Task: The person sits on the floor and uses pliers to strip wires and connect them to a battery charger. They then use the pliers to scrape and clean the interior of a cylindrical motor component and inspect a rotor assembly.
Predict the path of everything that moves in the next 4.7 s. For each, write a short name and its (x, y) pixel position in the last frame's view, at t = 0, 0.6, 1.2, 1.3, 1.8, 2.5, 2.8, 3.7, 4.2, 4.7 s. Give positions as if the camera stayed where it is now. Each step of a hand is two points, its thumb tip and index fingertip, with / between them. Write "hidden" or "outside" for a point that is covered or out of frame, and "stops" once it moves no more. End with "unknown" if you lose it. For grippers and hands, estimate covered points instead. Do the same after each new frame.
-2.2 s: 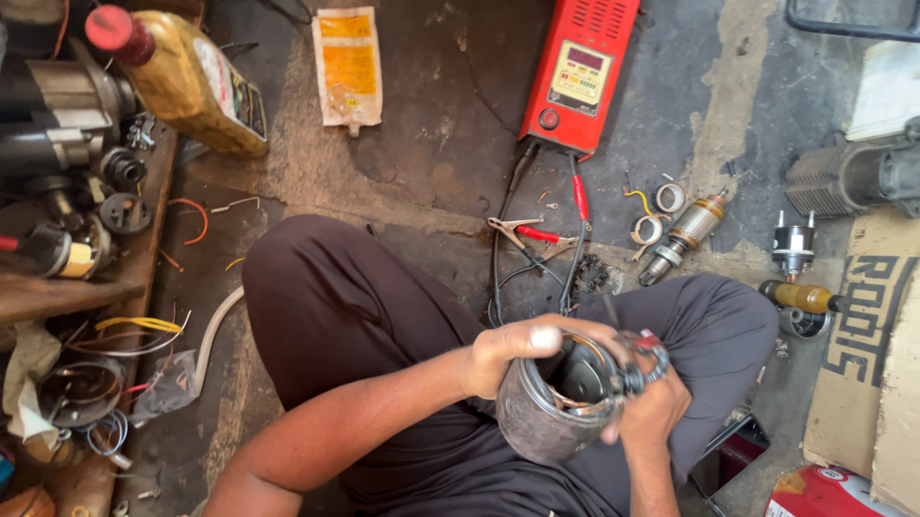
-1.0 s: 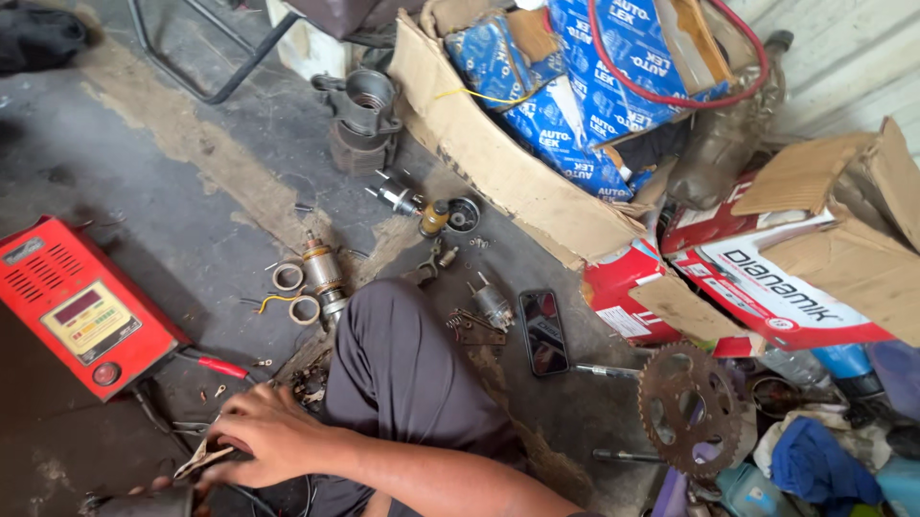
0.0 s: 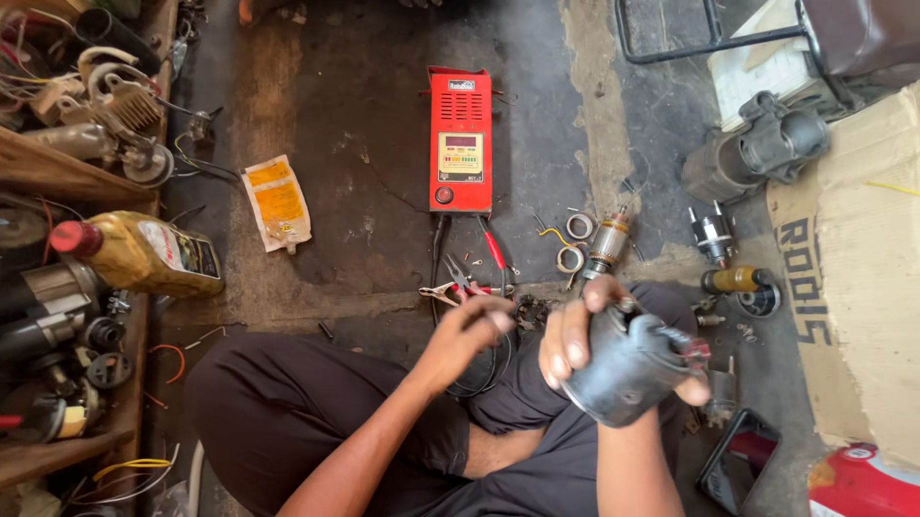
cylindrical metal motor housing: (628, 366) (497, 301) (551, 225) (543, 220) (523, 235) stops
rotor armature with pinion gear: (609, 241) (609, 241) (609, 241) (609, 241) (610, 256) (601, 264) (519, 390) (498, 380) (473, 365) (475, 357)
left hand: (500, 325)/(511, 304) (507, 346)/(488, 288) (501, 330)/(491, 280) (501, 329)/(492, 281) (491, 323)/(480, 285) (498, 349)/(492, 304) (496, 416)/(501, 340) (474, 425)/(475, 374) (441, 367)/(465, 361) (412, 343)/(458, 334)
right hand: (706, 404)/(594, 308) (518, 305)/(481, 258) (520, 232)/(556, 224) (517, 229)/(558, 214) (608, 223)/(638, 215) (571, 273)/(598, 237) (460, 429)/(509, 333) (439, 421)/(461, 336) (507, 371)/(491, 333) (488, 406)/(459, 423)

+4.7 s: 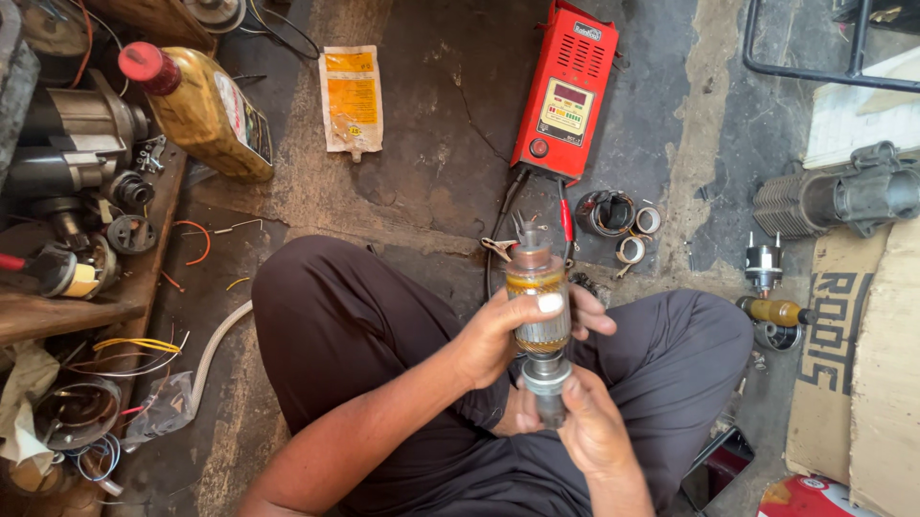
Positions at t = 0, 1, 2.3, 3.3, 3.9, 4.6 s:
rotor armature with pinion gear: (540, 323) (512, 314) (494, 297) (506, 300) (510, 297) (519, 302)
left hand: (548, 302)/(585, 303) (527, 290)/(540, 278) (466, 225)/(508, 251) (474, 247)/(522, 273) (478, 247)/(529, 263) (488, 249)/(537, 263)
right hand: (581, 380)/(527, 386) (553, 382)/(521, 391) (513, 392)/(537, 366) (501, 328)/(545, 355) (505, 327)/(547, 337) (507, 336)/(546, 315)

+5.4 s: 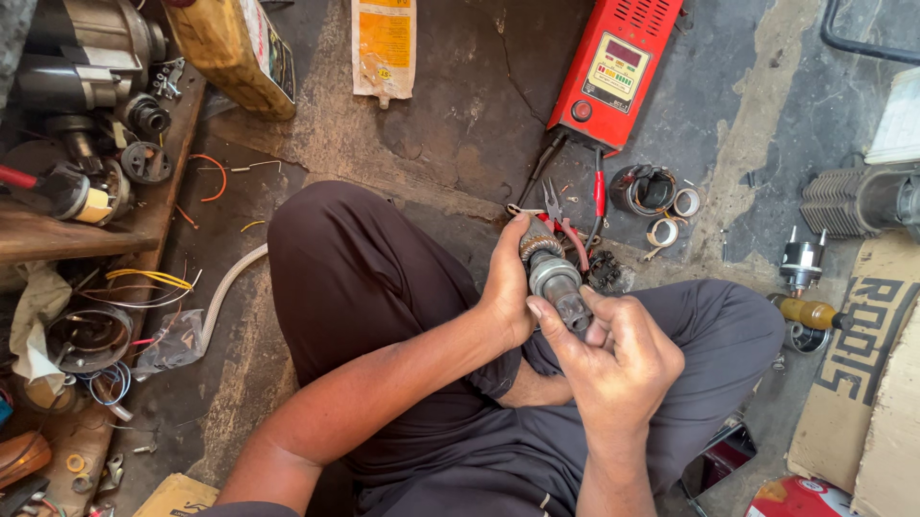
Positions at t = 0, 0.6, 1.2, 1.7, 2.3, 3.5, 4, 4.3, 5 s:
rotor armature with pinion gear: (551, 270) (547, 270) (542, 271) (546, 271) (534, 246) (518, 246) stops
left hand: (522, 214)/(566, 233) (520, 219)/(565, 239) (517, 221)/(565, 247) (520, 218)/(567, 244) (562, 237)/(564, 226) (527, 236)/(547, 223) (524, 235)/(545, 222) (513, 226)/(540, 220) (511, 223)/(536, 217)
right hand: (533, 306)/(582, 297) (528, 308)/(575, 295) (518, 302)/(563, 280) (532, 295)/(569, 281) (542, 316)/(561, 292) (532, 314)/(515, 304) (543, 321)/(522, 309) (561, 312)/(501, 327) (561, 303)/(516, 325)

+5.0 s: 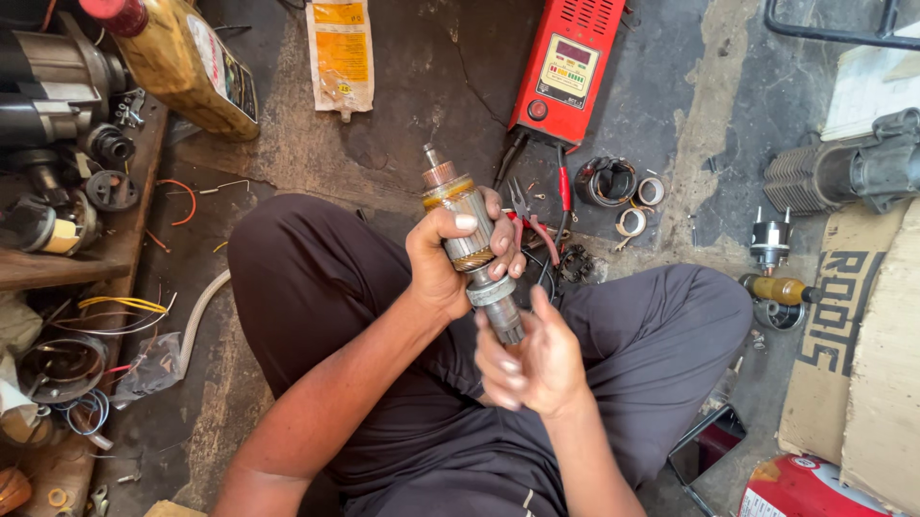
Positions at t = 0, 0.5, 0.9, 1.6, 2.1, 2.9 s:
left hand: (463, 222)/(490, 214) (466, 222)/(490, 210) (465, 219)/(491, 210) (471, 222)/(494, 211) (472, 221)/(494, 209) (480, 231)/(499, 214)
right hand: (527, 296)/(486, 322) (502, 315)/(498, 305) (526, 294)/(485, 325) (499, 305)/(489, 300) (530, 286)/(486, 319) (506, 316)/(502, 302)

